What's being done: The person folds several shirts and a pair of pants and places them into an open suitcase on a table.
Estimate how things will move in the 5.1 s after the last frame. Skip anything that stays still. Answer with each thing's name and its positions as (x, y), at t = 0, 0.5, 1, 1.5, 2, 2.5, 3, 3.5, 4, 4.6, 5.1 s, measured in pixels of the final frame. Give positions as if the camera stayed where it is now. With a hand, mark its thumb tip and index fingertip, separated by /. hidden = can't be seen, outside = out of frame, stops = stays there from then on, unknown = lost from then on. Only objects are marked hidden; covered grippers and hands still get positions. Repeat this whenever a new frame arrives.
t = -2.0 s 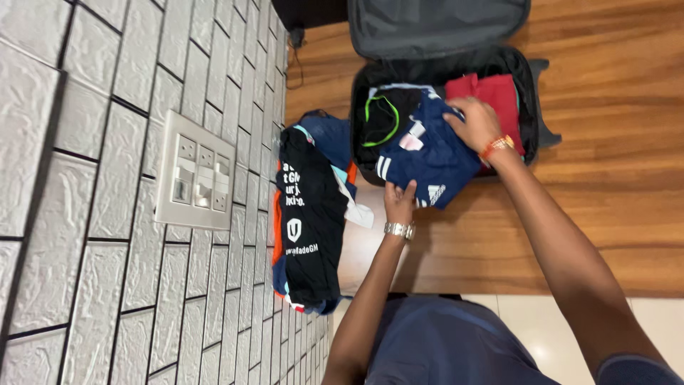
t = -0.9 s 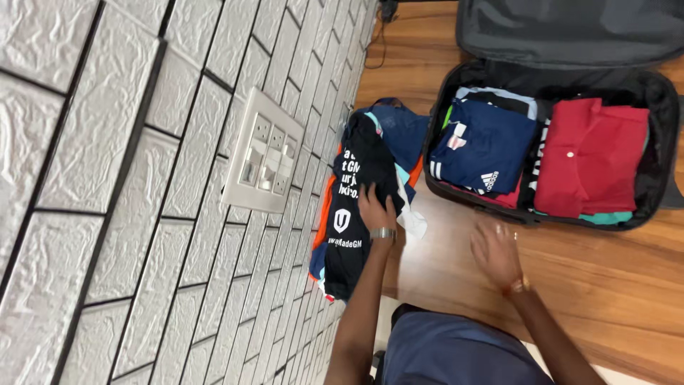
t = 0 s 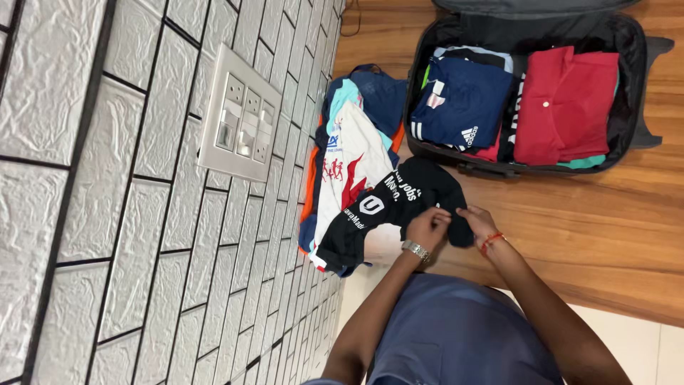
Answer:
black T-shirt with white lettering: (390, 203) (441, 231) (486, 240) (540, 233) (531, 250) (652, 307) (532, 249) (519, 225) (519, 232) (505, 235) (502, 235)
left hand: (447, 221)/(447, 215) (447, 220)/(441, 214) (399, 187)/(405, 182) (416, 191)/(424, 180) (420, 216)/(422, 202) (504, 329)/(521, 311) (406, 283)/(399, 276) (414, 211)/(407, 199) (405, 183)/(409, 190) (382, 222)/(374, 218) (383, 250)/(382, 248)
right hand: (456, 208)/(456, 211) (519, 236)/(511, 230) (601, 251)/(612, 248) outside (670, 252)/(671, 246) outside (479, 156)/(486, 156) (457, 225)/(459, 211) (518, 280)/(530, 261) (552, 295)/(536, 285) (532, 296)/(522, 294)

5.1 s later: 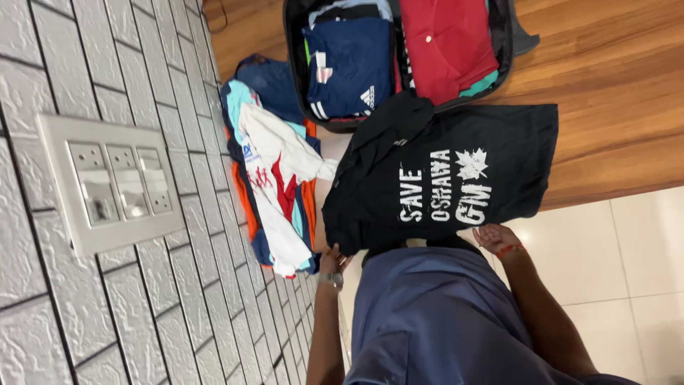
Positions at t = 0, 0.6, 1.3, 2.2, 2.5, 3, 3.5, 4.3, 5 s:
black T-shirt with white lettering: (440, 176) (443, 176) (455, 253) (436, 189) (436, 196) (432, 198) (425, 198) (417, 197) (445, 177)
left hand: (339, 240)/(339, 237) (338, 228)/(360, 221) (357, 304)/(376, 288) (324, 172)/(316, 168) (321, 173)/(324, 163) (337, 175)/(336, 183) (326, 162)/(327, 169) (310, 162)/(320, 172) (328, 157)/(314, 151)
right hand: (487, 220)/(480, 221) (468, 214)/(458, 214) (548, 231)/(547, 225) (554, 100)/(577, 90) (564, 137)/(567, 124) (539, 164)/(542, 155) (548, 176)/(532, 185) (503, 176)/(505, 178) (544, 107)/(538, 107)

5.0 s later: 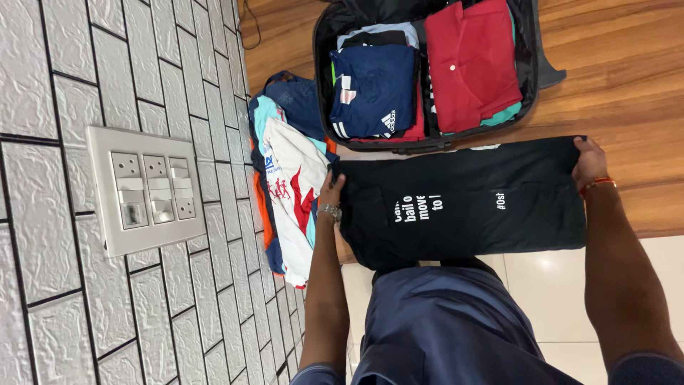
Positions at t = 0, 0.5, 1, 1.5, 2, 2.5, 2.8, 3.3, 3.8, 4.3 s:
black T-shirt with white lettering: (460, 200) (457, 202) (461, 204) (454, 203) (452, 203) (453, 203) (452, 201) (452, 191) stops
left hand: (344, 172)/(331, 165) (345, 189)/(327, 171) (342, 197)/(335, 187) (336, 209)/(331, 196) (338, 184)/(337, 178) (359, 250)/(355, 267) (365, 248)/(362, 250) (346, 219)/(345, 222) (346, 193)/(345, 203) (362, 204)/(344, 183)
right hand: (564, 137)/(559, 137) (550, 157)/(565, 148) (395, 219)/(396, 196) (371, 204)/(382, 190) (385, 176)/(385, 171) (497, 227)/(502, 222) (538, 235)/(527, 242) (576, 193)/(569, 200) (570, 181)/(564, 184) (563, 191)/(575, 193)

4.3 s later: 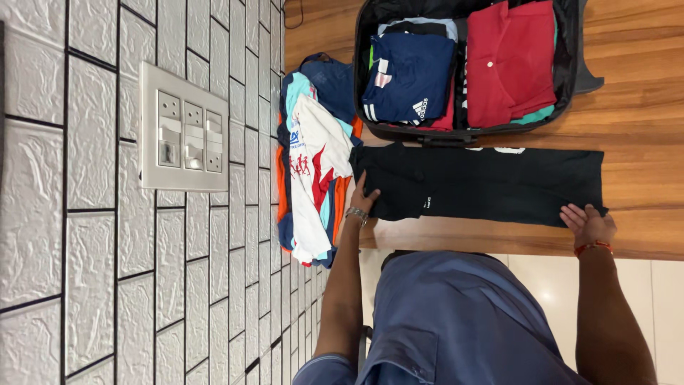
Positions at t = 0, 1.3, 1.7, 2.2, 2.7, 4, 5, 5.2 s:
black T-shirt with white lettering: (476, 184) (476, 194) (476, 194) (472, 192) (470, 198) (483, 200) (470, 201) (467, 200)
left hand: (380, 189)/(364, 166) (395, 213)/(387, 213) (393, 204)/(391, 200) (388, 200)/(386, 192) (364, 210)/(362, 196) (367, 189)/(362, 192) (436, 220)/(425, 191) (449, 208)/(436, 184)
right hand: (586, 199)/(597, 204) (393, 182)/(405, 173) (385, 166)/(388, 158) (374, 168)/(377, 165) (384, 190)/(389, 191) (412, 218)/(414, 214) (568, 194)/(594, 184) (553, 192)/(572, 171)

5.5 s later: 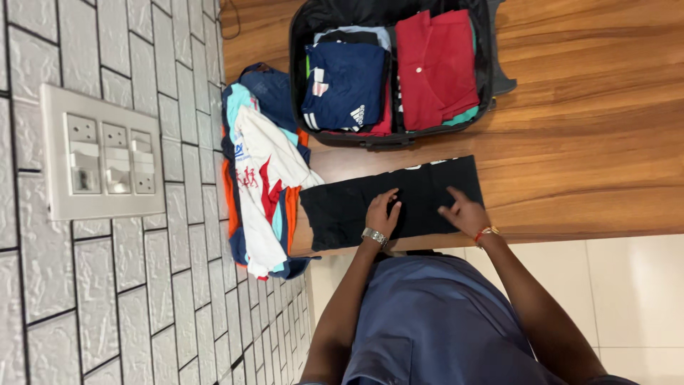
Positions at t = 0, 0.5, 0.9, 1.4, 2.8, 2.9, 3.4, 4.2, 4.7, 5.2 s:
black T-shirt with white lettering: (395, 202) (397, 202) (415, 193) (393, 200) (377, 207) (374, 206) (370, 210) (403, 203) (390, 208) (390, 210)
left hand: (398, 204)/(395, 190) (364, 211)/(363, 203) (362, 205)/(361, 196) (357, 207)/(358, 199) (356, 215)/(345, 204) (356, 213)/(344, 205) (353, 195)/(372, 193) (380, 199)/(383, 193) (364, 194)/(365, 195) (369, 188)/(379, 176)
right hand: (445, 211)/(455, 189) (467, 195)/(472, 184) (480, 181)/(483, 162) (434, 187)/(454, 172) (389, 203)/(404, 187) (385, 207)/(393, 196) (364, 256)/(361, 233) (429, 195)/(427, 175) (422, 201)/(419, 178) (414, 190)/(414, 180)

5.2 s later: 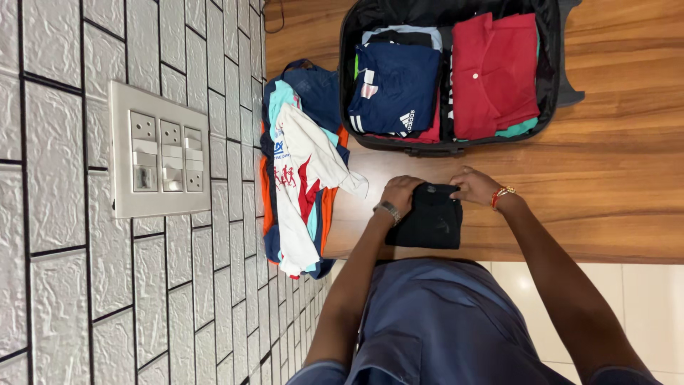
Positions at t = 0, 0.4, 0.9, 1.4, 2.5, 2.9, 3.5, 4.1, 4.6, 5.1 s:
black T-shirt with white lettering: (425, 216) (427, 214) (426, 213) (429, 210) (450, 216) (514, 81) (502, 85) (496, 89) (499, 74) (499, 74)
white shirt with red and blue print: (299, 178) (299, 178) (299, 178) (299, 178) (299, 178) (299, 178) (299, 178) (299, 178) (300, 182) (304, 191)
left hand: (406, 191)/(417, 181) (405, 194)/(413, 183) (395, 188)/(398, 178) (429, 223)/(425, 192) (404, 206)/(405, 186) (385, 230)/(385, 219) (367, 234)/(370, 226) (357, 217)/(357, 206) (335, 164)/(307, 157) (358, 176)/(352, 174)
right hand: (453, 198)/(453, 187) (450, 200)/(452, 197) (460, 198)/(452, 186) (436, 218)/(435, 193) (461, 209)/(454, 202) (543, 108)/(544, 88) (519, 94)/(545, 78) (469, 125)/(486, 71) (474, 119)/(493, 98) (454, 208)/(454, 192)

